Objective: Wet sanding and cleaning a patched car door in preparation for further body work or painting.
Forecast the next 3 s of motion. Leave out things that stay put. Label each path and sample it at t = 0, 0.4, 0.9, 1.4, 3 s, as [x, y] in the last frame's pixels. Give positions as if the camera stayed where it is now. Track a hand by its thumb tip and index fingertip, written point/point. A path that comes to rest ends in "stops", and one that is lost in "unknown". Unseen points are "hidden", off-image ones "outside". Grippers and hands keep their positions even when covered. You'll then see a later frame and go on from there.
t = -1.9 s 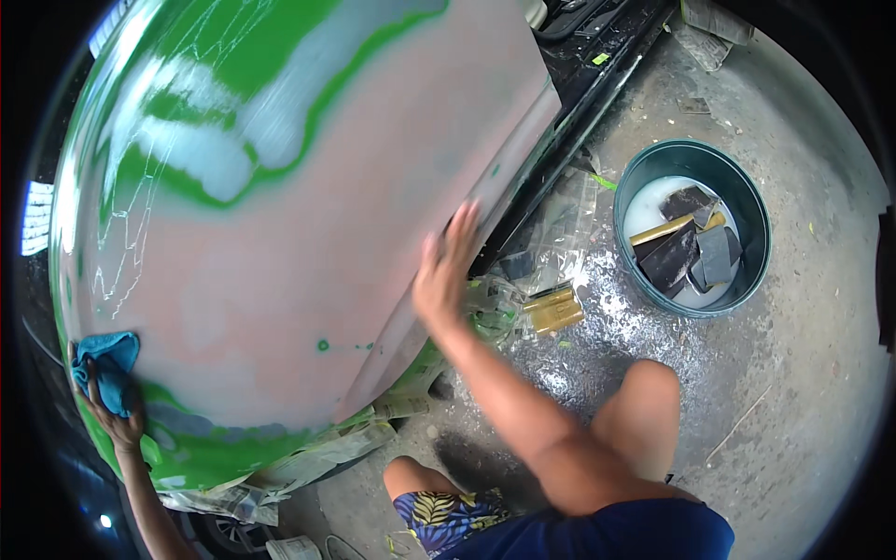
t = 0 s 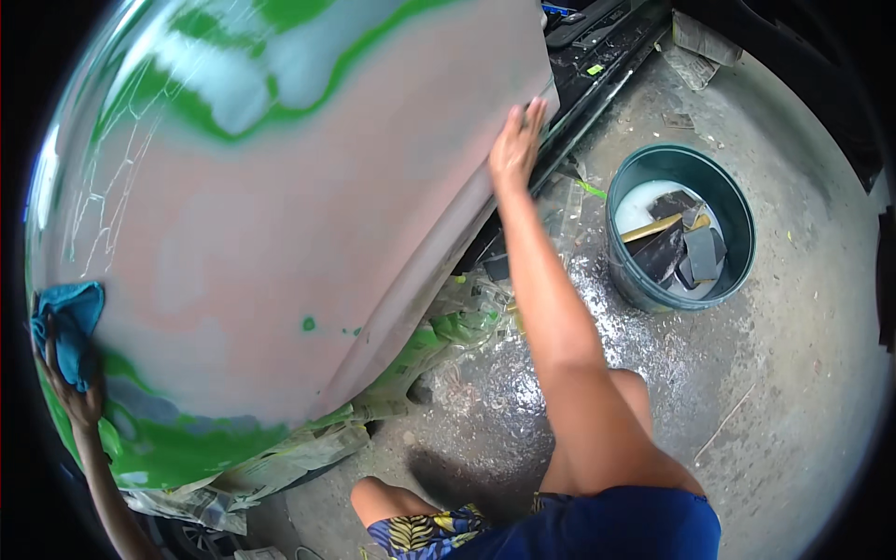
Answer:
blue cloth: hidden [63, 308] [180, 274] [651, 208] [198, 336]
dark gray sandpaper piece: [526, 119] [530, 108] [371, 345] [677, 191] [499, 116]
right hand: [517, 104]/[540, 98] [518, 101]/[540, 95] [374, 345]/[377, 321] [678, 179]/[675, 181] [470, 114]/[508, 95]

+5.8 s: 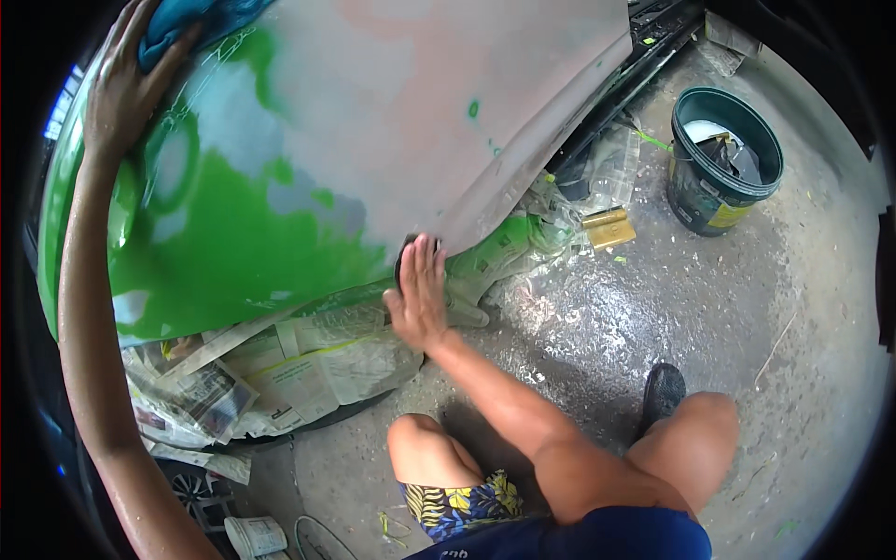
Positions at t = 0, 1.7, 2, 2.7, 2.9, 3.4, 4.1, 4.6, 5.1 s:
blue cloth: [199, 20] [160, 58] [157, 75] [153, 109] [130, 115] [161, 109] [176, 116] hidden hidden
dark gray sandpaper piece: [414, 259] hidden [512, 105] [378, 225] [481, 74] [374, 258] [347, 275] [272, 251] [277, 259]
left hand: [184, 30]/outside [149, 68]/[150, 9] unknown
right hand: [407, 253]/[439, 206] [632, 9]/[644, 10] [487, 112]/[527, 83] [348, 253]/[394, 203] [436, 95]/[491, 70] [339, 301]/[326, 253] [313, 324]/[300, 276] [287, 320]/[268, 268] [284, 324]/[269, 268]

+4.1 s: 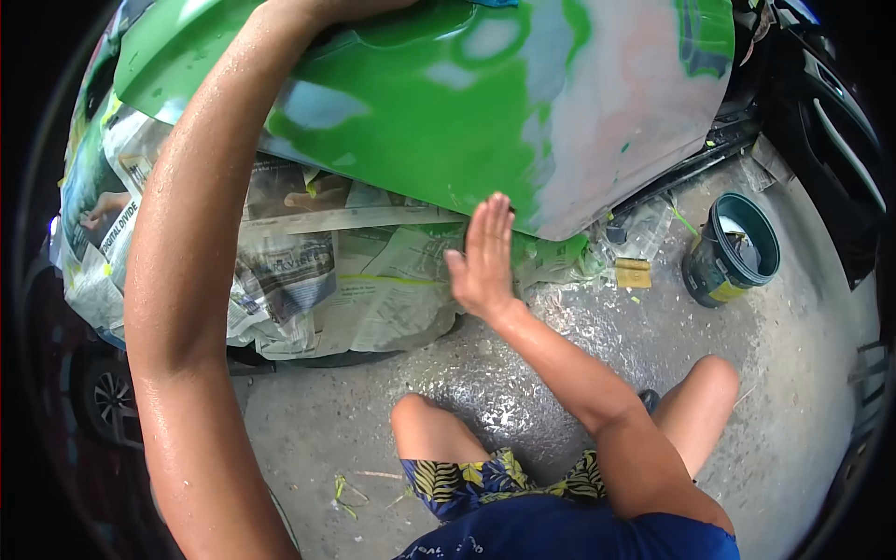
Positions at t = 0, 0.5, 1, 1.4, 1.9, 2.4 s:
dark gray sandpaper piece: [500, 213] [436, 161] [442, 170] [493, 209] [438, 161] [487, 211]
right hand: [426, 246]/[461, 194] [401, 232]/[434, 173] [399, 233]/[439, 172] [436, 251]/[470, 201] [389, 218]/[433, 154] [423, 249]/[466, 198]

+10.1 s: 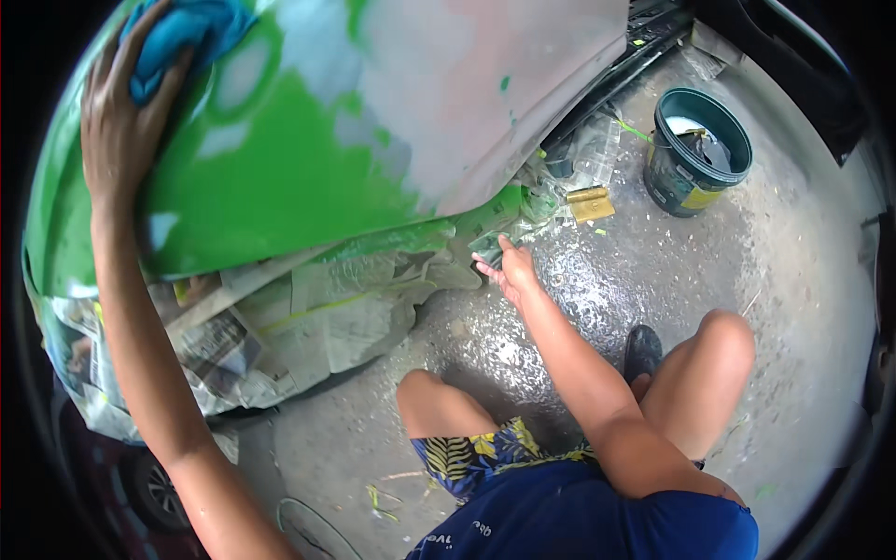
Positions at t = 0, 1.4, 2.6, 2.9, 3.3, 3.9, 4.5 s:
blue cloth: [189, 36] [156, 75] [164, 60] [627, 83] [661, 179] [686, 102] outside
dark gray sandpaper piece: [489, 249] [446, 217] [672, 120] [677, 119] [685, 118] [695, 116] [617, 24]
left hand: [161, 56]/[166, 3] [143, 96]/[144, 45] [172, 60]/[161, 25] [639, 103]/[631, 78] [657, 196]/[654, 194] [682, 71]/[673, 87] outside
right hand: [500, 234]/[494, 236] [422, 239]/[453, 201] [680, 110]/[671, 112] [651, 159]/[655, 165] [664, 177]/[662, 173] [698, 104]/[686, 99] [632, 2]/[619, 16]

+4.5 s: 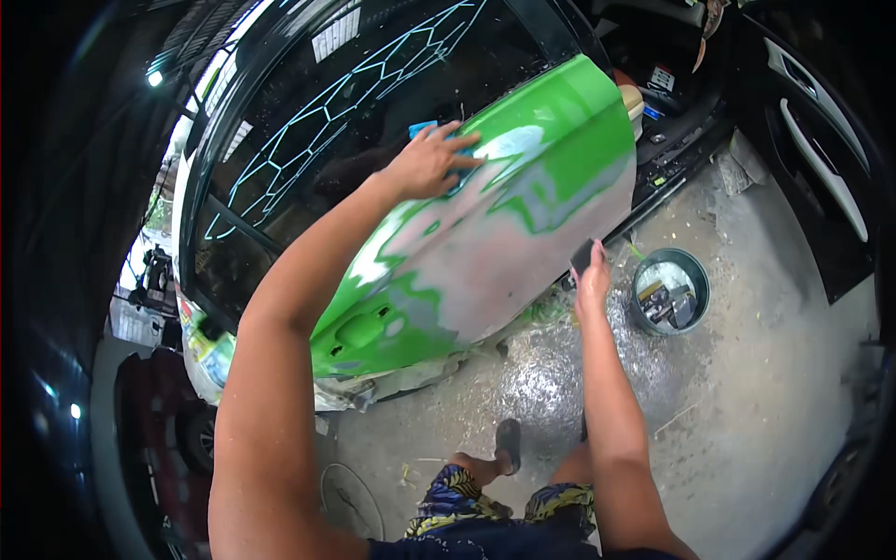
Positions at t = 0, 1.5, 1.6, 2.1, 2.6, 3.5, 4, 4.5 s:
blue cloth: [437, 137] [337, 232] [341, 230] [340, 231] [331, 236] stops
dark gray sandpaper piece: [584, 256] [443, 220] [550, 157] [509, 174] [483, 191] [562, 153] [571, 147] [400, 276]
left hand: [448, 179]/[481, 160] [347, 265]/[361, 246] [353, 261]/[368, 243] [350, 262]/[364, 245] [340, 268]/[354, 251] stops
right hand: [597, 244]/[595, 237] [417, 237]/[449, 209] [506, 170]/[546, 153] [472, 194]/[509, 173] [456, 189]/[501, 186] [545, 142]/[577, 144] [546, 140]/[578, 144] [376, 273]/[421, 260]

